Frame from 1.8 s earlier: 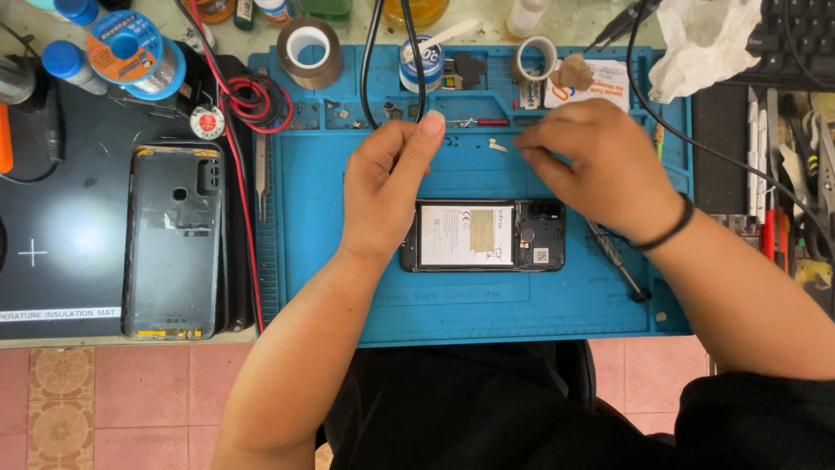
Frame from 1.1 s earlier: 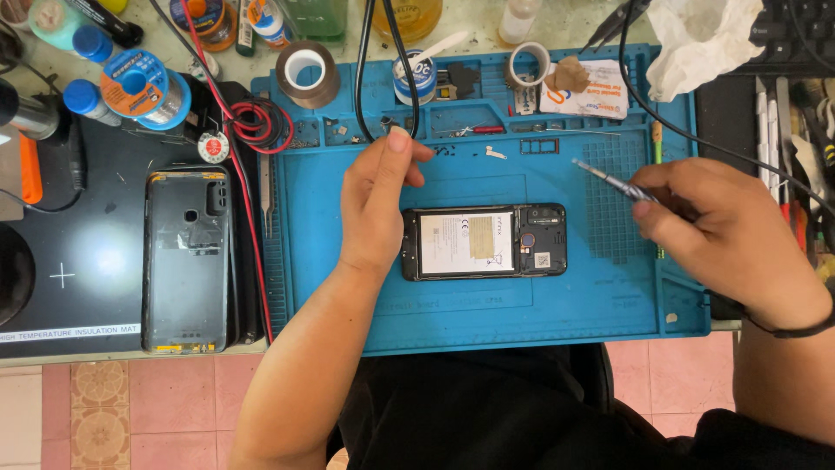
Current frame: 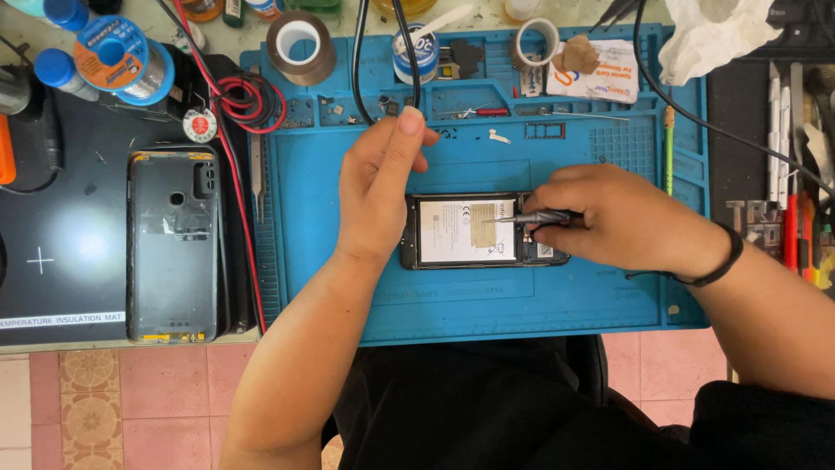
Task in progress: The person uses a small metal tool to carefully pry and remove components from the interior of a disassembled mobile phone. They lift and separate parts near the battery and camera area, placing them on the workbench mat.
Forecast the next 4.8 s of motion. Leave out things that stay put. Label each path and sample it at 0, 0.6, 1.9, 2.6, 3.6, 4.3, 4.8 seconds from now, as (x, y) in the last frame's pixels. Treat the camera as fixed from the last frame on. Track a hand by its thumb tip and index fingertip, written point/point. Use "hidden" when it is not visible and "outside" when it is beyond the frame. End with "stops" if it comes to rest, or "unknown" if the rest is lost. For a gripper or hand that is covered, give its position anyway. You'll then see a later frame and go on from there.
metal precision screwdriver: (541, 218) (559, 247) (538, 201) (547, 128) (592, 106) (598, 212) (598, 220)
small round dark fingerprint sensor: (528, 229) (528, 229) hidden (536, 165) (508, 132) stops
left hand: (410, 119)/(434, 150) (415, 120)/(436, 152) (419, 119)/(440, 149) (397, 115)/(435, 151) (399, 119)/(432, 156) (396, 122)/(428, 155) (391, 122)/(426, 151)
right hand: (541, 241)/(526, 218) (548, 265)/(535, 238) (533, 242)/(533, 221) (546, 175)/(554, 163) (601, 145)/(579, 116) (627, 219)/(623, 207) (615, 226)/(612, 215)

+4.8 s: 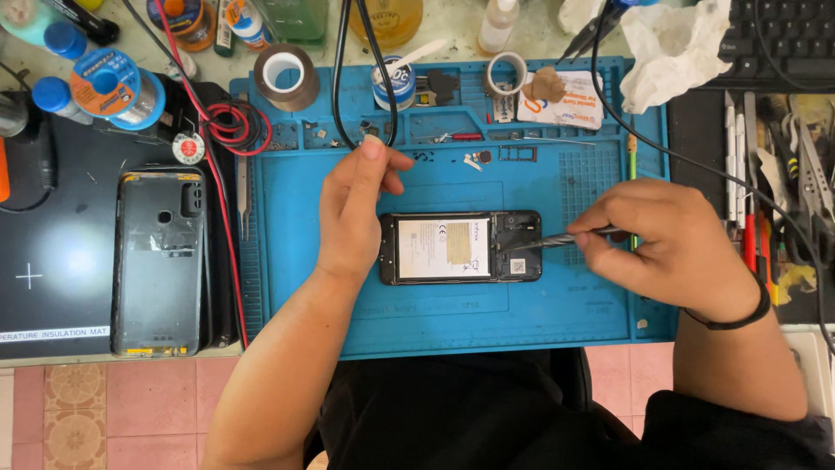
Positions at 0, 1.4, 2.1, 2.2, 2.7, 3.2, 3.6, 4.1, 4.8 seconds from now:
metal precision screwdriver: (564, 239) hidden hidden hidden (567, 216) (542, 168) (537, 170) (549, 152) (481, 224)
left hand: (368, 148)/(405, 174) (374, 142)/(411, 165) (377, 141)/(413, 163) (376, 141)/(412, 163) (435, 165)/(419, 168) (466, 208)/(461, 184) (465, 199)/(459, 182) (443, 175)/(436, 152) (412, 155)/(395, 183)
right hand: (584, 243)/(581, 234) (537, 269)/(488, 227) (525, 255)/(492, 216) (526, 254)/(514, 218) (571, 233)/(560, 214) (567, 167)/(563, 157) (554, 163)/(554, 161) (566, 150)/(570, 146) (490, 229)/(514, 222)

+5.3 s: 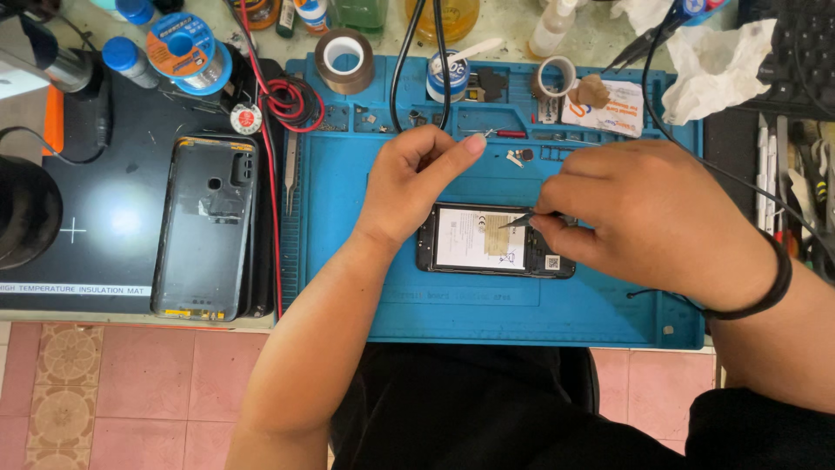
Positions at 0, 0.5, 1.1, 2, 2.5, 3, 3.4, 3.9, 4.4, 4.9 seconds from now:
metal precision screwdriver: (527, 219) (465, 210) (449, 203) (439, 204) (433, 204) (440, 199) (476, 178) (518, 154) (570, 167) (590, 156)
left hand: (476, 149)/(460, 173) (437, 122)/(458, 159) (416, 115)/(455, 159) (378, 96)/(447, 138) (376, 93)/(440, 138) (379, 96)/(443, 140) (381, 98)/(448, 143) (446, 126)/(458, 154) (504, 182)/(499, 167) (494, 166)/(483, 146)
right hand: (541, 228)/(559, 217) (478, 209)/(493, 197) (456, 201)/(463, 187) (420, 209)/(448, 193) (426, 202)/(391, 168) (439, 200)/(409, 167) (439, 203)/(430, 171) (529, 163)/(526, 138) (583, 170)/(587, 159) (606, 159)/(617, 150)

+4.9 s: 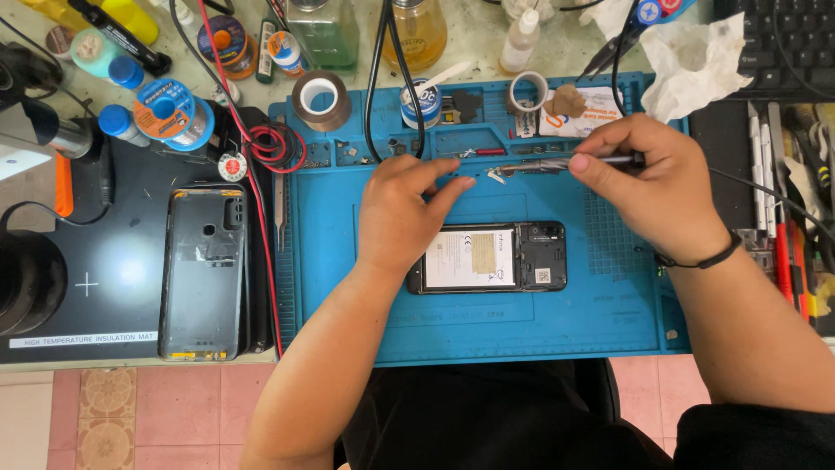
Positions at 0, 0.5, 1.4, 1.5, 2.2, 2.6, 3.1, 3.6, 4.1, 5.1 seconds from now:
metal precision screwdriver: (561, 164) (509, 204) (498, 204) (462, 228) (394, 230) hidden hidden hidden hidden (527, 159)
left hand: (467, 185)/(454, 166) (388, 137)/(405, 154) (409, 149)/(403, 172) (367, 127)/(391, 168) (307, 131)/(380, 163) (308, 130)/(380, 162) (309, 129)/(382, 161) (312, 132)/(385, 161) (316, 133)/(388, 164) (436, 195)/(433, 163)
right hand: (576, 166)/(587, 156) (516, 208)/(525, 192) (509, 207)/(518, 189) (472, 235)/(479, 219) (400, 228)/(409, 218) (391, 234)/(401, 217) (378, 232)/(392, 202) (373, 228)/(350, 207) (388, 219)/(384, 203) (548, 161)/(545, 144)

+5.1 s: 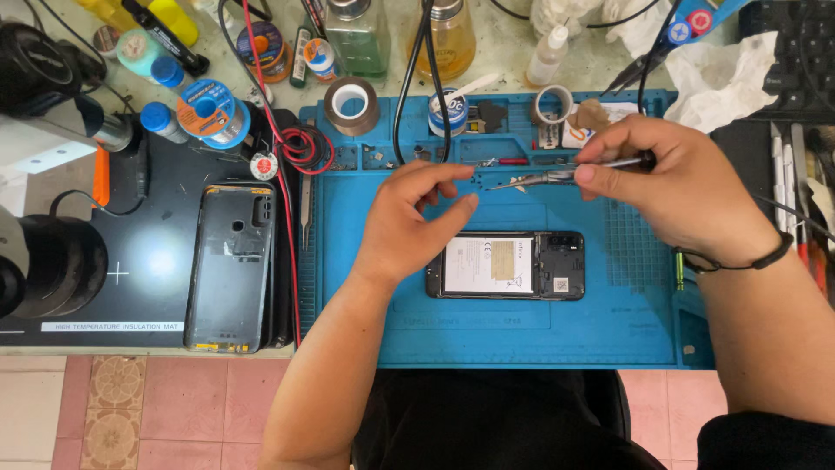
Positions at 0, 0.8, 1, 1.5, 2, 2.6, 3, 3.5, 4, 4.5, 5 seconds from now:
metal precision screwdriver: (564, 175) (583, 171) (598, 161) (450, 243) hidden hidden hidden (557, 173) (573, 169) (590, 157) (460, 256)
left hand: (472, 205)/(471, 174) (476, 185)/(470, 174) (466, 172)/(458, 166) (353, 133)/(416, 165) (358, 134)/(418, 168) (358, 134)/(419, 168) (360, 135)/(421, 168) (458, 184)/(461, 172) (479, 190)/(474, 180) (468, 169)/(462, 163) (421, 138)/(442, 164)
right hand: (585, 178)/(583, 161) (601, 173)/(605, 165) (606, 161)/(617, 153) (452, 252)/(461, 242) (421, 265)/(449, 249) (415, 245)/(403, 219) (424, 262)/(411, 235) (571, 176)/(570, 159) (586, 173)/(588, 162) (598, 159)/(609, 149) (469, 266)/(477, 254)

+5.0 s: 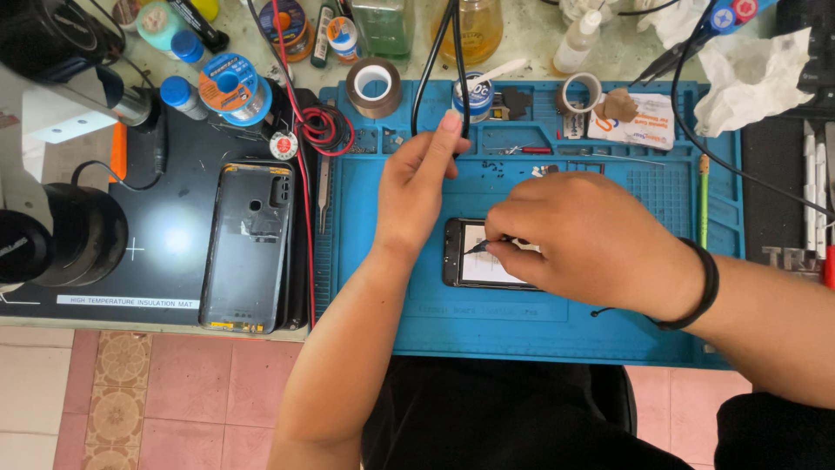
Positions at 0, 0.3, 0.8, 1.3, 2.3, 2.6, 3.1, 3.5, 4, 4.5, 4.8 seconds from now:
metal precision screwdriver: (485, 245) (475, 241) (468, 240) (468, 238) (467, 234) (481, 231) (598, 180) (592, 189) (600, 181) (620, 169) (630, 167)
left hand: (449, 123)/(466, 152) (442, 124)/(464, 153) (445, 126)/(467, 156) (433, 126)/(463, 157) (427, 123)/(465, 154) (428, 125)/(465, 157) (487, 168)/(485, 165) (515, 205)/(510, 181) (486, 178)/(485, 165) (441, 127)/(460, 157) (440, 137)/(462, 167)
right hand: (494, 255)/(504, 243) (484, 246)/(497, 236) (478, 240)/(490, 232) (462, 250)/(475, 241) (466, 248)/(453, 220) (483, 247)/(482, 218) (611, 185)/(611, 168) (610, 191)/(607, 182) (611, 186)/(616, 177) (634, 172)/(641, 163) (646, 164)/(648, 162)

